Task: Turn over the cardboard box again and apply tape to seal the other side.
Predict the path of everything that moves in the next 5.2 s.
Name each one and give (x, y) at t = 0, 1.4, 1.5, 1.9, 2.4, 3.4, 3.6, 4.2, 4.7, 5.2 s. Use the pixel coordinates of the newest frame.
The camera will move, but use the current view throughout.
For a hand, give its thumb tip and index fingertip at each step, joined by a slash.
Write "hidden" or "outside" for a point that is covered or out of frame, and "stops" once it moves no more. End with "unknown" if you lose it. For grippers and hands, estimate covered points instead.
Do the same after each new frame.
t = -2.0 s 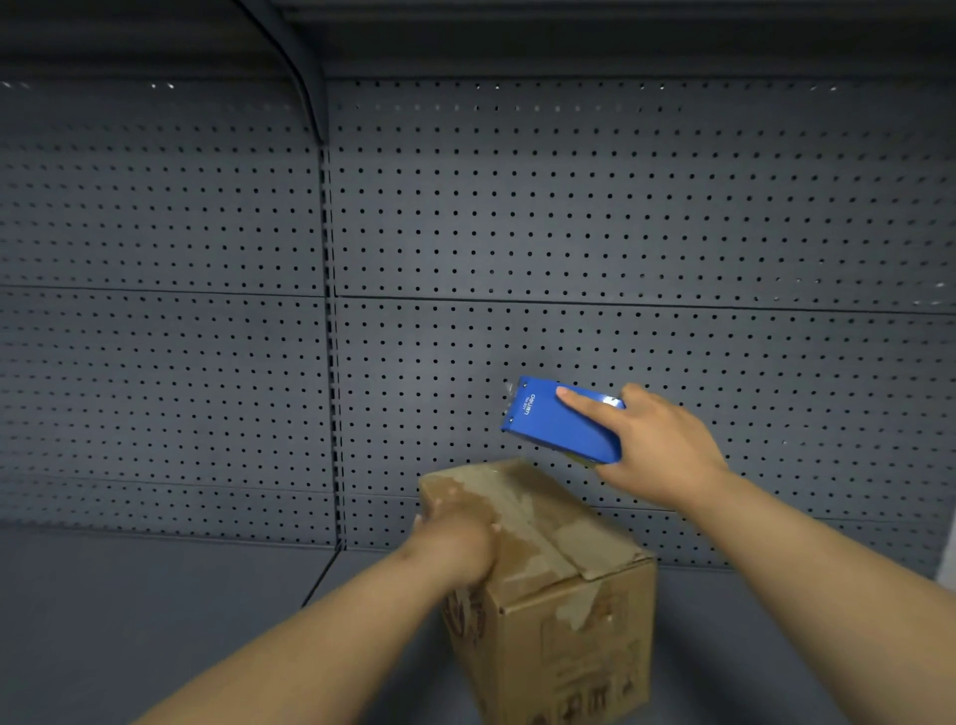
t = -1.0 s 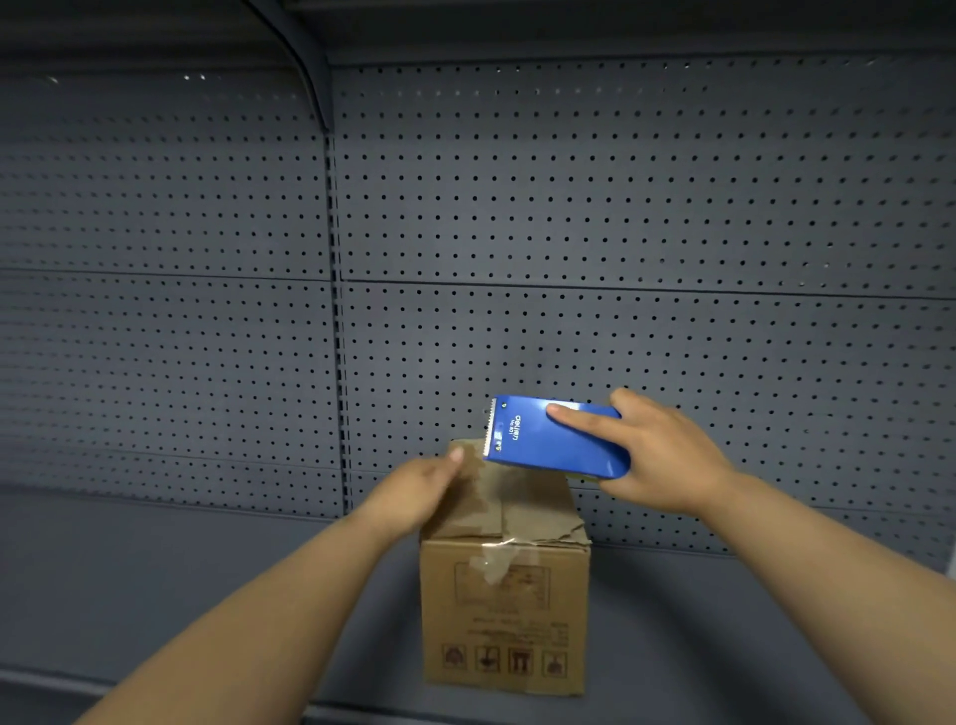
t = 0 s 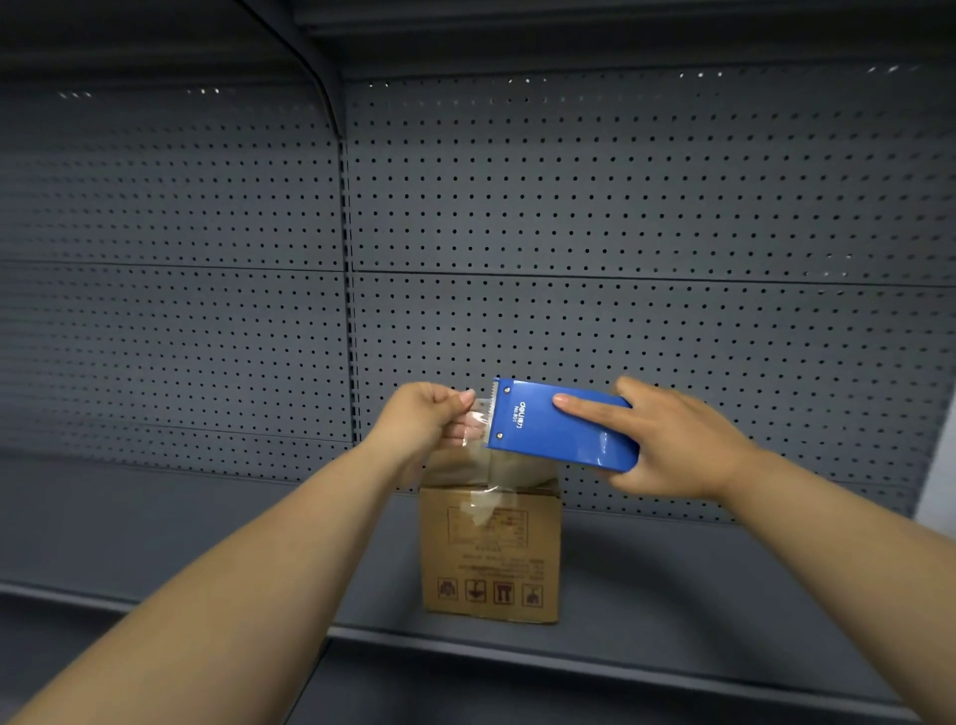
blue tape dispenser: (565, 425) (623, 475) (618, 479) (612, 476) (606, 481) (618, 493) (614, 491) (630, 497) (635, 500) (654, 510)
left hand: (469, 393)/(480, 411) (428, 461)/(423, 454) (426, 467)/(419, 461) (424, 469)/(417, 468) (420, 476)/(413, 474) (487, 495)/(474, 456) (498, 527)/(484, 457) (543, 533)/(497, 467) (537, 538)/(510, 465) (542, 536)/(516, 465)
right hand: (611, 479)/(557, 396) (653, 497)/(606, 428) (649, 502)/(602, 433) (646, 503)/(600, 433) (638, 511)/(596, 439) (635, 520)/(604, 449) (634, 519)/(601, 447) (655, 520)/(614, 450) (673, 525)/(632, 457) (681, 532)/(641, 464)

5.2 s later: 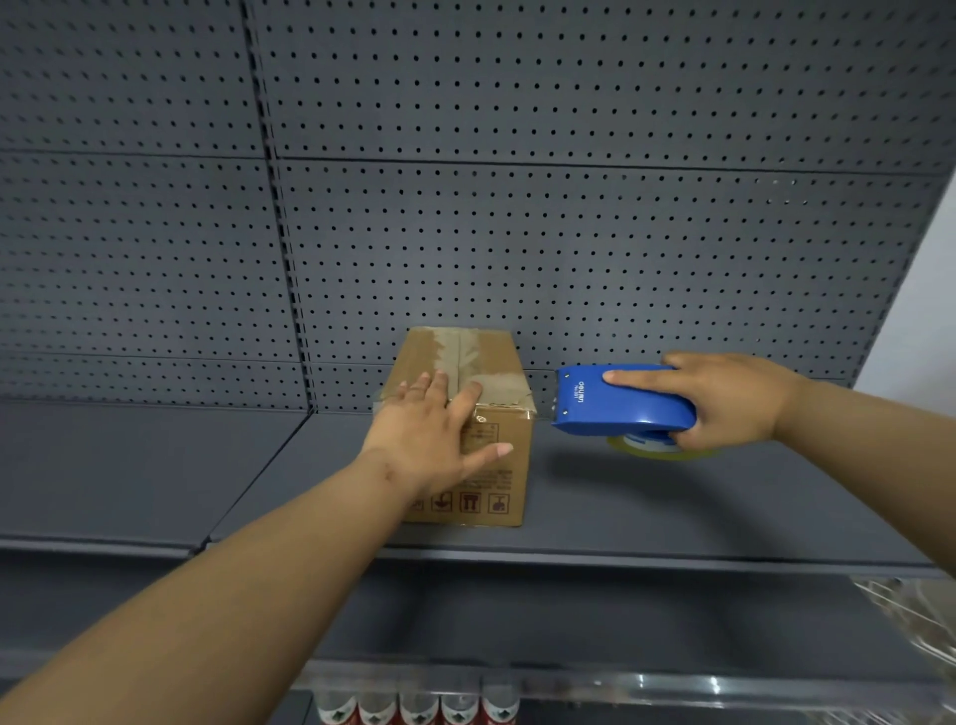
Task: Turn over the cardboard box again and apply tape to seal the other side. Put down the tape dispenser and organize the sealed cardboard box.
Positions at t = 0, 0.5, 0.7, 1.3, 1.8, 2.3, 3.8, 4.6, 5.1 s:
brown cardboard box: (469, 428) (469, 428) (469, 428) (469, 428) (469, 428) (469, 428) (449, 437) (451, 435) (458, 421)
blue tape dispenser: (624, 404) (599, 388) (593, 387) (603, 392) (615, 411) (597, 428) stops
left hand: (507, 440)/(478, 372) (512, 444)/(480, 373) (513, 448)/(480, 377) (511, 447)/(480, 374) (511, 448)/(479, 376) (511, 449)/(480, 374) (433, 429)/(424, 375) (372, 385)/(367, 355) (388, 376)/(376, 351)
right hand: (646, 427)/(609, 361) (623, 381)/(546, 358) (617, 380)/(541, 363) (611, 425)/(612, 360) (616, 427)/(608, 384) (605, 453)/(587, 410) (494, 365)/(502, 365) (526, 362)/(542, 347) (530, 353)/(540, 343)

